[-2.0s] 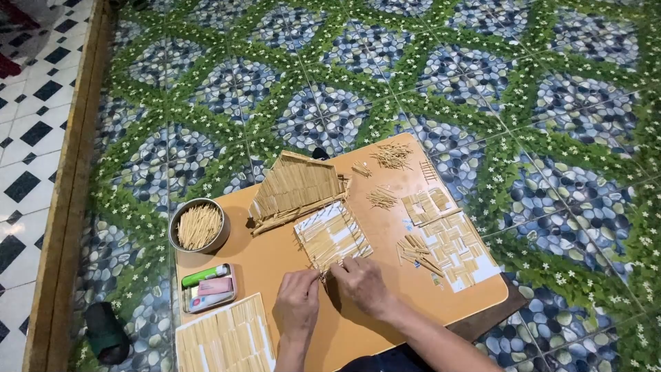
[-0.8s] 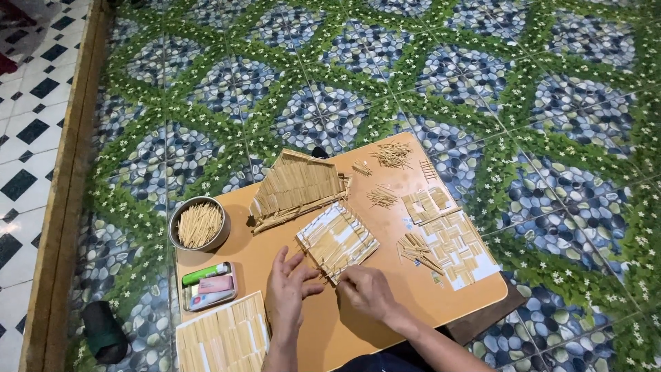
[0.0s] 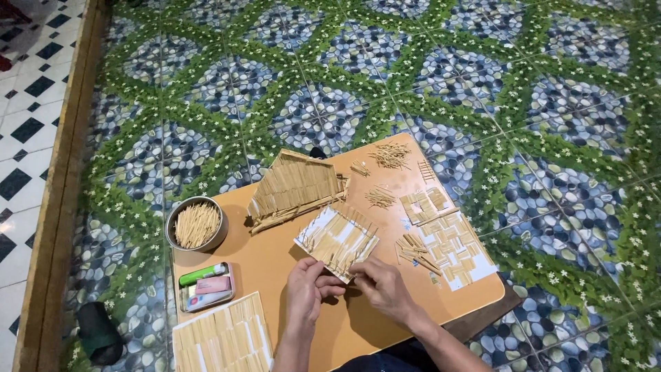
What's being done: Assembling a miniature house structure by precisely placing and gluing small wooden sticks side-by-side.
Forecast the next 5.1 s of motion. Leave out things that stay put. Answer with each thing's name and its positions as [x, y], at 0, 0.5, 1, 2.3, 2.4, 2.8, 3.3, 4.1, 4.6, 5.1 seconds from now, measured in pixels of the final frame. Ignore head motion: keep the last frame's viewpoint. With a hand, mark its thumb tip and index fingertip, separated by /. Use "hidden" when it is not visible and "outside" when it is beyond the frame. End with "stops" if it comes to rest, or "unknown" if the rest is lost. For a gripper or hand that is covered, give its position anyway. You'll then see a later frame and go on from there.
left hand: [319, 264]/[319, 263] [320, 267]/[320, 267] [319, 269]/[319, 268] [293, 263]/[306, 253] [293, 265]/[306, 253] [301, 272]/[304, 261] [313, 267]/[314, 257] [316, 271]/[317, 263] [316, 272]/[317, 264] [312, 272]/[309, 265]
right hand: [358, 280]/[352, 273] [356, 277]/[354, 269] [355, 277]/[354, 271] [369, 256]/[367, 239] [367, 259]/[365, 242] [363, 263]/[357, 248] [351, 266]/[354, 252] [335, 257]/[335, 253] [334, 259]/[332, 252] [374, 260]/[376, 256]

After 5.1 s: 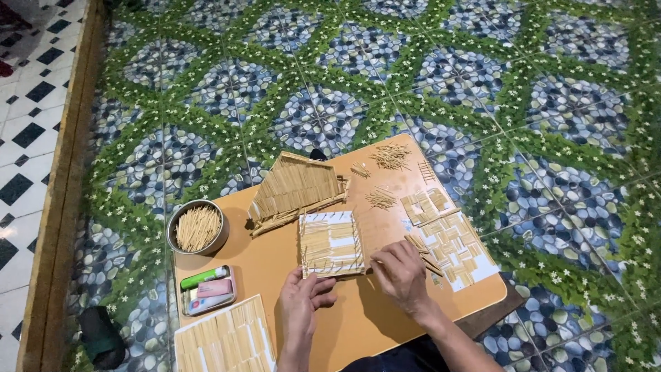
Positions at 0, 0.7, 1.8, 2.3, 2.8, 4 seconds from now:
left hand: [311, 275]/[308, 267] [317, 283]/[322, 264] [314, 283]/[306, 265] [309, 284]/[300, 266] stops
right hand: [373, 261]/[375, 258] [331, 272]/[328, 265] [396, 255]/[396, 256] [407, 258]/[407, 251] [407, 250]/[412, 251] [395, 156]/[394, 158]

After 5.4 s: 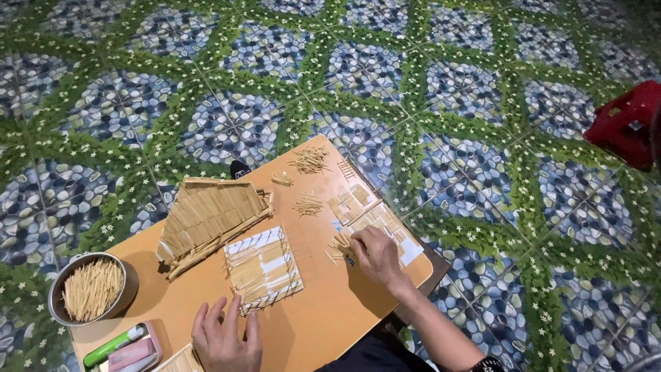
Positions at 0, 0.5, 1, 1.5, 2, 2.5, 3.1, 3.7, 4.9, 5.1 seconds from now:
bunch of short wooden sticks: [340, 248] [340, 248] [340, 248] [339, 247] [336, 248] [337, 226] [315, 158] hidden hidden hidden
right hand: [353, 241]/[354, 242] [325, 167]/[324, 169] [344, 200]/[343, 202] [325, 265]/[344, 243] [335, 247]/[339, 249] [335, 226]/[339, 232] [318, 155]/[323, 157] [345, 202]/[346, 203] [355, 253]/[356, 257] [354, 252]/[356, 256]

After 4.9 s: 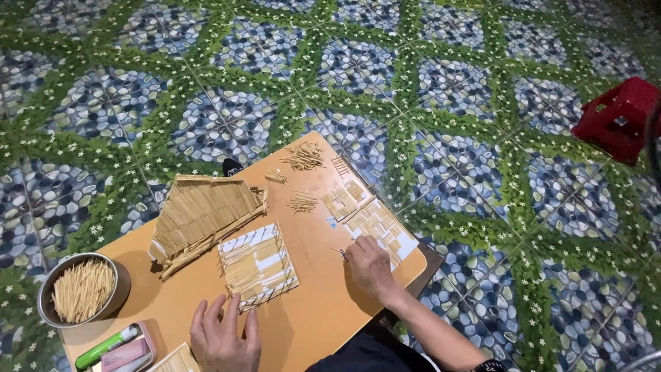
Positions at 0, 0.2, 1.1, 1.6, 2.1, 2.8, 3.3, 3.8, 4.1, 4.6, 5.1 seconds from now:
miniature stick ladder: [340, 166] [340, 166] [340, 166] [340, 166] [340, 166] [341, 167] [341, 167] [343, 168] [338, 173] [334, 181] [325, 183]
single thin wooden stick: [338, 251] [337, 253] [306, 156] hidden hidden hidden hidden hidden hidden hidden hidden
left hand: [249, 315]/[237, 300] [248, 315]/[236, 300] [251, 320]/[237, 305] [251, 321]/[239, 306] [251, 322]/[239, 307] [250, 317]/[237, 302] [254, 314]/[240, 299] [253, 315]/[239, 300] [253, 316]/[241, 300] [253, 316]/[240, 301] [241, 322]/[225, 306]
right hand: [349, 252]/[350, 256] [348, 251]/[350, 255] [311, 165]/[306, 151] [332, 245]/[330, 242] [326, 257]/[326, 263] [308, 150]/[305, 151] [344, 174]/[349, 167] [350, 167]/[348, 161] [345, 167]/[341, 165] [339, 177]/[335, 176] [335, 179]/[327, 176]

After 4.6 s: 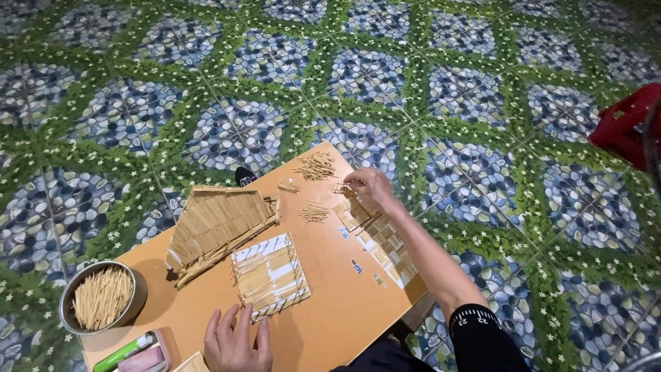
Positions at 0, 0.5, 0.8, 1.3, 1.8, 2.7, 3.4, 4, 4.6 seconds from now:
square stick panel with toothpick fence: [271, 276] [271, 276] [271, 276] [271, 276] [259, 286] [260, 282] [280, 292] [271, 299] [267, 306]
miniature stick ladder: [343, 188] [334, 191] [328, 199] [338, 205] stops
left hand: [262, 323]/[250, 308] [251, 329]/[235, 313] [249, 332]/[230, 314] [251, 328]/[229, 307] [246, 333]/[223, 313] [234, 337]/[222, 314] [238, 332]/[233, 311] [246, 332]/[266, 316] [247, 336]/[259, 330]
right hand: [348, 184]/[345, 183] [344, 186]/[337, 183] [340, 196]/[332, 191] [300, 271]/[295, 260] [296, 274]/[286, 263] [284, 293]/[286, 269] [312, 273]/[305, 251] [318, 287]/[314, 276] [300, 340]/[300, 341]

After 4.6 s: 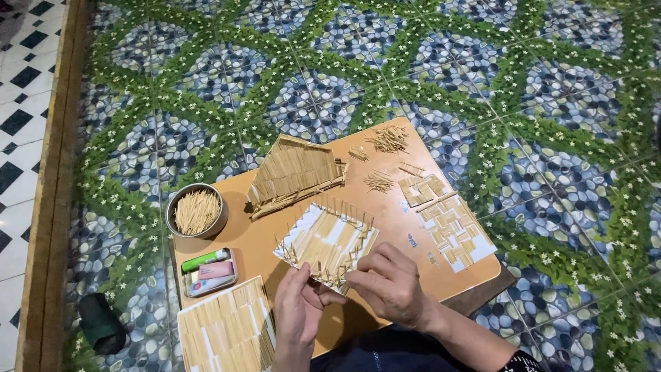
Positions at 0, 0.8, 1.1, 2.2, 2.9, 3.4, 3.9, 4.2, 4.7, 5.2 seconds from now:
left hand: [304, 268]/[314, 268] [304, 268]/[308, 272] [302, 268]/[311, 268] [299, 271]/[307, 270] [297, 269]/[307, 267] [300, 269]/[311, 269] [300, 269]/[310, 267] [296, 269]/[306, 269] [291, 272]/[304, 267] [292, 275]/[302, 273]
right hand: [349, 278]/[349, 278] [348, 282]/[346, 280] [347, 284]/[348, 277] [346, 272]/[343, 272] [344, 286]/[347, 282] [348, 280]/[349, 280] [347, 275]/[347, 274] [357, 264]/[352, 261] [350, 259]/[350, 259] [350, 262]/[352, 260]

